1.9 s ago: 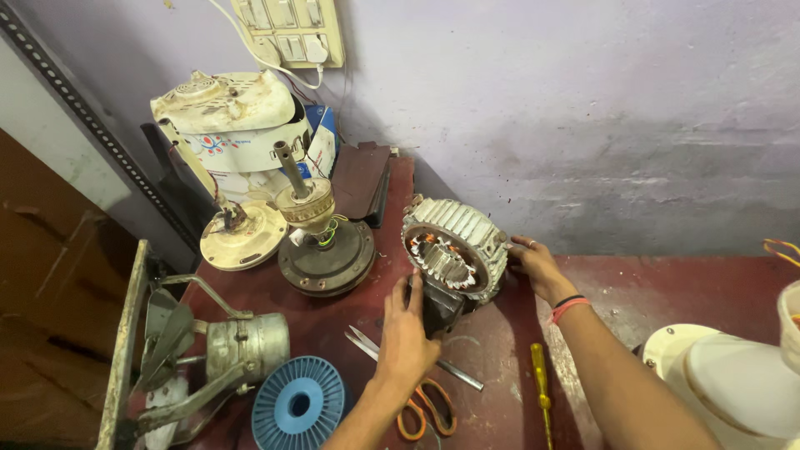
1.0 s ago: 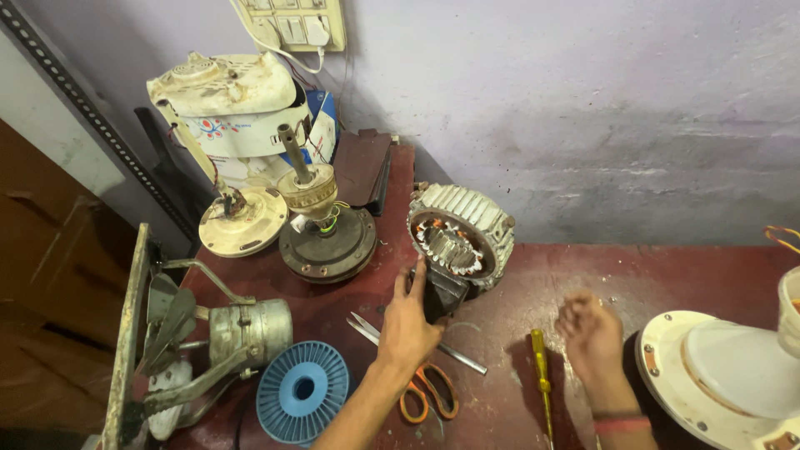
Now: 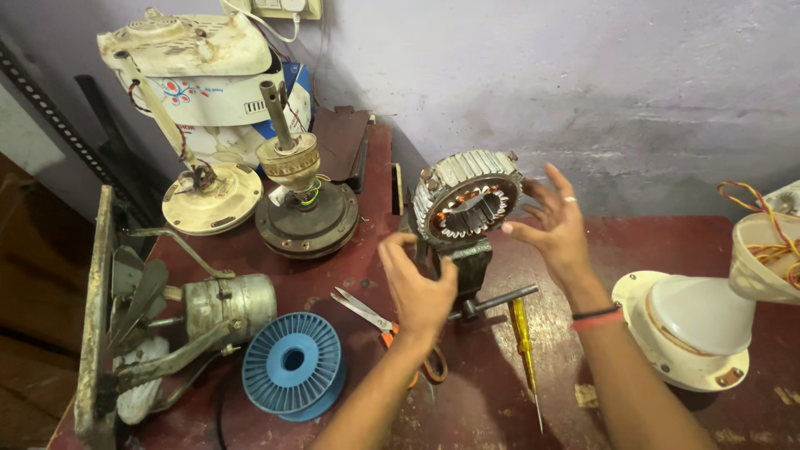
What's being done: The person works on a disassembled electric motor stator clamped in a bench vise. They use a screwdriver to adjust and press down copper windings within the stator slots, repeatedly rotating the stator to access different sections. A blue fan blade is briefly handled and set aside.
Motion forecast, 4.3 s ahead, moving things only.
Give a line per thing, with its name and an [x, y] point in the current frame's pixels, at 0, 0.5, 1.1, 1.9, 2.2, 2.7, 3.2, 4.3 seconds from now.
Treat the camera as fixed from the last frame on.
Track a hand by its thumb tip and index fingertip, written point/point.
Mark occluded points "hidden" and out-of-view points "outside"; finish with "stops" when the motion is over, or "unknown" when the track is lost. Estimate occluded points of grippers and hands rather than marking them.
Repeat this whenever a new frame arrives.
left hand: [447, 259]/[413, 236] [481, 259]/[404, 194] [451, 250]/[423, 227] [474, 255]/[475, 231] [475, 256]/[477, 233] [469, 256]/[473, 237] [454, 260]/[467, 240] [461, 262]/[474, 240]
right hand: [506, 226]/[545, 164] [486, 227]/[484, 190] [491, 228]/[488, 194] [490, 233]/[479, 198] [483, 231]/[472, 198] [485, 233]/[476, 198] [482, 241]/[480, 204] [479, 238]/[479, 203]

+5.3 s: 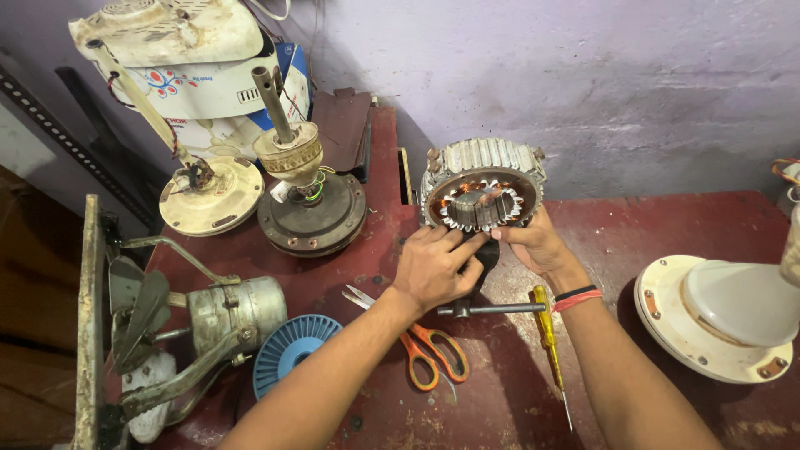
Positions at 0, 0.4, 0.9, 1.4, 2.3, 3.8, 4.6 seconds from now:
right hand: [494, 234]/[493, 192] [497, 231]/[493, 193] [495, 228]/[495, 187] [515, 260]/[531, 205] [540, 307]/[542, 306] [493, 235]/[493, 197] [497, 228]/[495, 193]

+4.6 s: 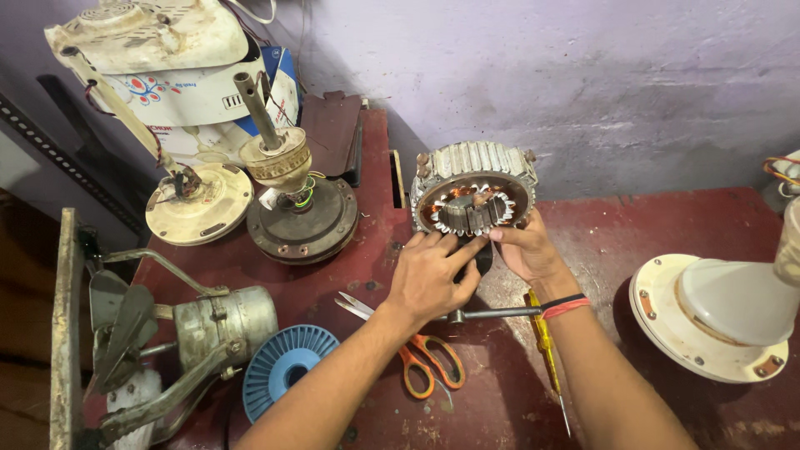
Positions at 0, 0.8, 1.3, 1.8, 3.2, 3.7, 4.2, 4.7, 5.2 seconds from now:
left hand: [472, 263]/[484, 240] [469, 263]/[475, 240] [476, 267]/[479, 218] [491, 276]/[477, 218] [479, 259]/[477, 239] [481, 264]/[486, 224] [492, 278]/[476, 265] [566, 264]/[521, 253] [529, 272]/[542, 283]
right hand: [491, 234]/[488, 198] [493, 237]/[491, 190] [509, 265]/[519, 225] [502, 263]/[514, 252] [483, 239]/[479, 205] [486, 244]/[479, 194] [484, 240]/[478, 195] [484, 239]/[480, 195] [491, 238]/[481, 192]

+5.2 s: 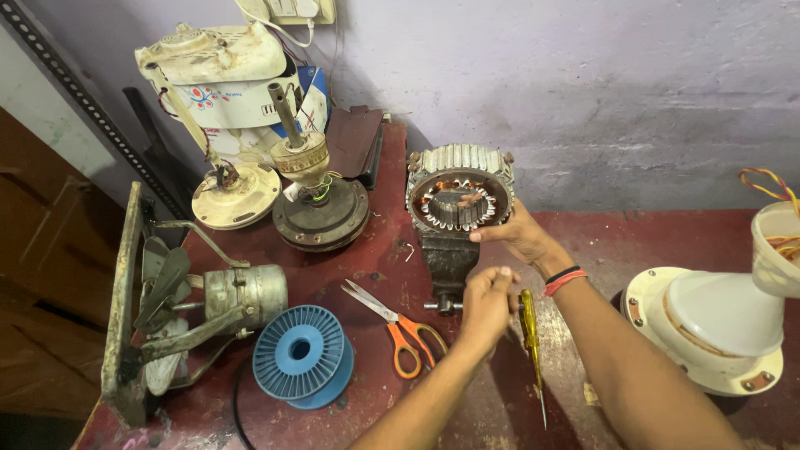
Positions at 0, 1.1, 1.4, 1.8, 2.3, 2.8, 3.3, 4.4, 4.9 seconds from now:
left hand: [508, 269]/[520, 281] [433, 358]/[453, 327] [453, 363]/[457, 344] [423, 330]/[416, 291] [454, 373]/[449, 362] outside [461, 266]/[457, 258] [423, 431]/[422, 421] [466, 250]/[479, 226]

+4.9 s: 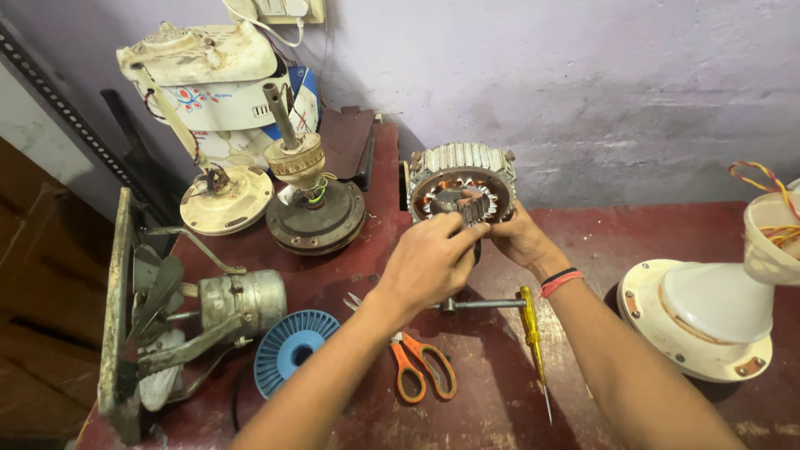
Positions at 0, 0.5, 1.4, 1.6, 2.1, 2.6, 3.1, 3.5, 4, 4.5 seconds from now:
left hand: [474, 249]/[487, 224] [462, 249]/[476, 218] [460, 250]/[480, 220] [450, 242]/[463, 212] [436, 241]/[450, 211] [441, 246]/[459, 217] [439, 245]/[457, 212] [443, 242]/[455, 208] [461, 230]/[454, 208] [461, 231]/[455, 205]
right hand: [480, 228]/[468, 190] [495, 238]/[498, 194] [486, 274]/[487, 264] [484, 255]/[483, 248] [469, 222]/[477, 214] [468, 224]/[475, 206] [480, 247]/[485, 238] [469, 223]/[475, 217] [477, 256]/[488, 244] [471, 224]/[475, 217]

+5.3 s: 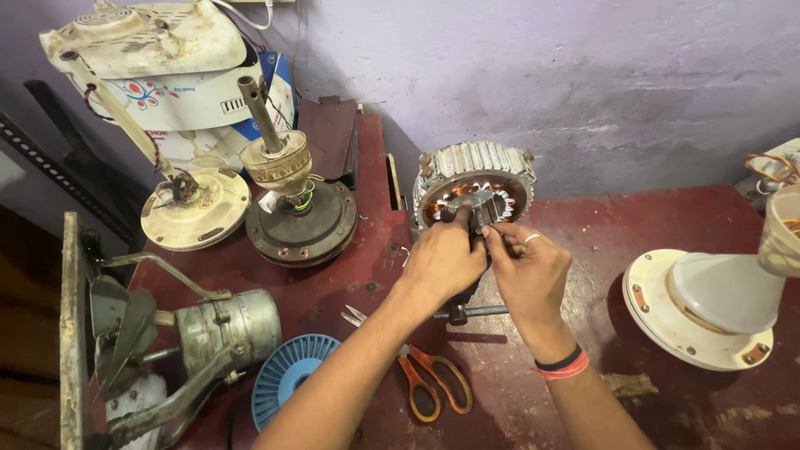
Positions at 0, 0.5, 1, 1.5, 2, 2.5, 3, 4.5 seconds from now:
left hand: [480, 240]/[462, 201] [485, 236]/[466, 200] [484, 240]/[466, 200] [476, 243]/[460, 207] [509, 267]/[484, 268] [509, 285]/[490, 291] [515, 286]/[498, 289] [515, 243]/[503, 241]
right hand: [490, 229]/[496, 221] [500, 230]/[554, 158] [488, 234]/[488, 188] [484, 234]/[488, 186] [489, 235]/[488, 191] [485, 235]/[488, 189] [488, 241]/[488, 190] [520, 213]/[492, 196]

